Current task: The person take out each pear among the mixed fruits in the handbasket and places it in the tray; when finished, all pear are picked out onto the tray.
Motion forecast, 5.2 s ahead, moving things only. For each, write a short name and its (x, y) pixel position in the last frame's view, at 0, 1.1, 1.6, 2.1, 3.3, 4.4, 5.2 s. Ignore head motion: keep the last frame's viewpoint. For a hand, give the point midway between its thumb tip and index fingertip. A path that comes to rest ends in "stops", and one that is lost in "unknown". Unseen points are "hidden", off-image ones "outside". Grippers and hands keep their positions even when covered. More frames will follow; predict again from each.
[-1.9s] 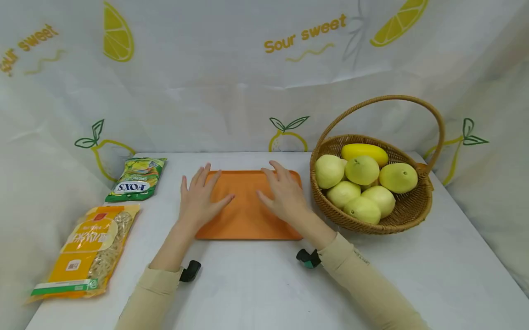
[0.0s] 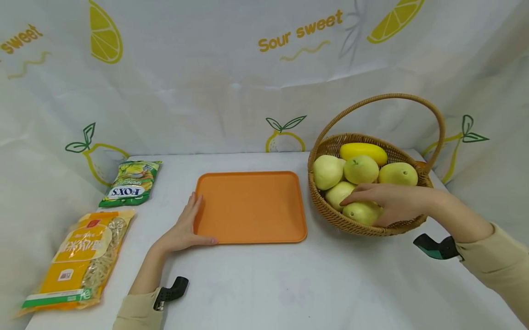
pale yellow-green pear: (361, 214) (358, 202) (348, 189) (333, 177) (269, 176) (235, 180) (213, 177)
right hand: (365, 217) (360, 203) (351, 185) (338, 170) (274, 169) (240, 173) (217, 172)

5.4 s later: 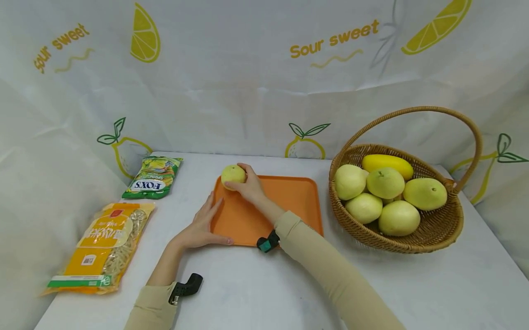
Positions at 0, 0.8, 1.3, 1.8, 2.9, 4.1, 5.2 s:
right hand: (237, 173) (241, 176) (243, 177) (250, 176) (273, 200) (337, 202) (387, 171)

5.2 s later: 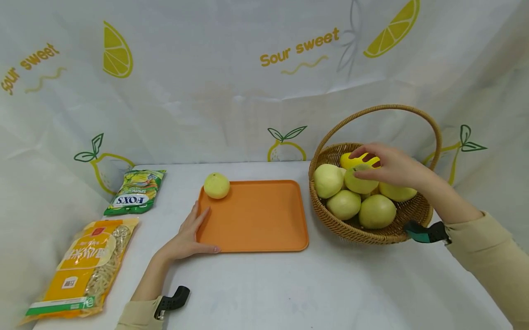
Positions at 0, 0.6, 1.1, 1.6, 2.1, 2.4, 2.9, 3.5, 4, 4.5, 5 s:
yellow-green pear with long stem: (361, 180) (360, 178) (359, 178) (359, 179) (358, 176) (356, 177) (351, 178) (335, 181) (305, 189) (281, 194) (266, 195)
right hand: (360, 168) (360, 178) (358, 181) (358, 181) (359, 175) (360, 171) (355, 175) (337, 179) (307, 184) (283, 189) (269, 192)

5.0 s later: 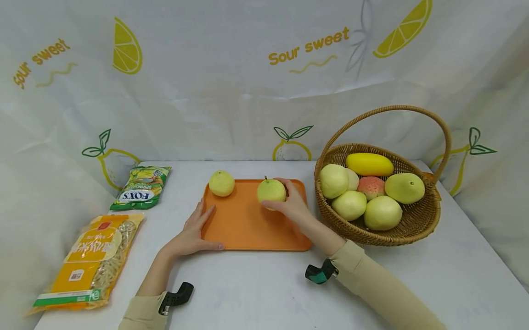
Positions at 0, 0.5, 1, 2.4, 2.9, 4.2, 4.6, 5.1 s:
yellow-green pear with long stem: (271, 193) (264, 191) (258, 187) stops
right hand: (275, 191) (268, 188) (263, 183) (265, 183) (271, 184) (311, 197) (336, 178) (334, 171)

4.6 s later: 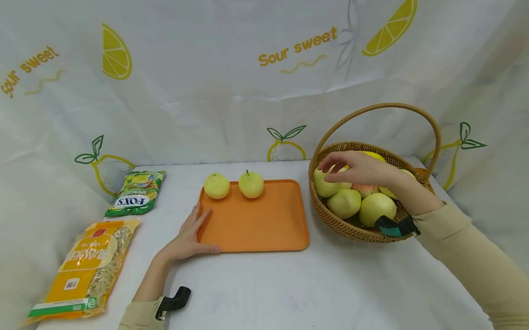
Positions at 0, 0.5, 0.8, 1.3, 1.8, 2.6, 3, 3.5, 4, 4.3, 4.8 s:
pale yellow-green pear: (328, 182) (329, 181) (328, 180) (335, 177) (346, 177) (354, 176) (349, 175) (329, 176) (300, 186) (288, 192) (280, 199)
right hand: (329, 177) (327, 170) (329, 176) (338, 177) (350, 179) (354, 176) (351, 170) (329, 173) (304, 179) (293, 186) (285, 193)

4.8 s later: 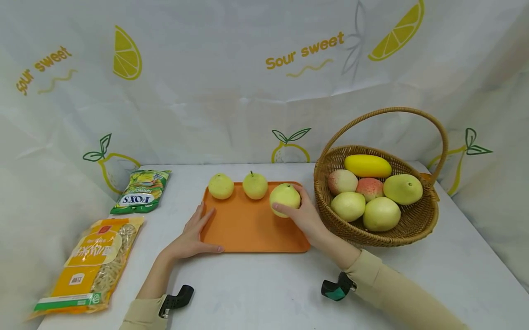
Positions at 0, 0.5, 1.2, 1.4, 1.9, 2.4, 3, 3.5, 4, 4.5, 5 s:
pale yellow-green pear: (284, 201) (284, 197) (286, 189) (286, 189) stops
right hand: (289, 194) (289, 191) (290, 184) (291, 183) (291, 182) (293, 184) (295, 183) (296, 194) (293, 212) (305, 225) (343, 203)

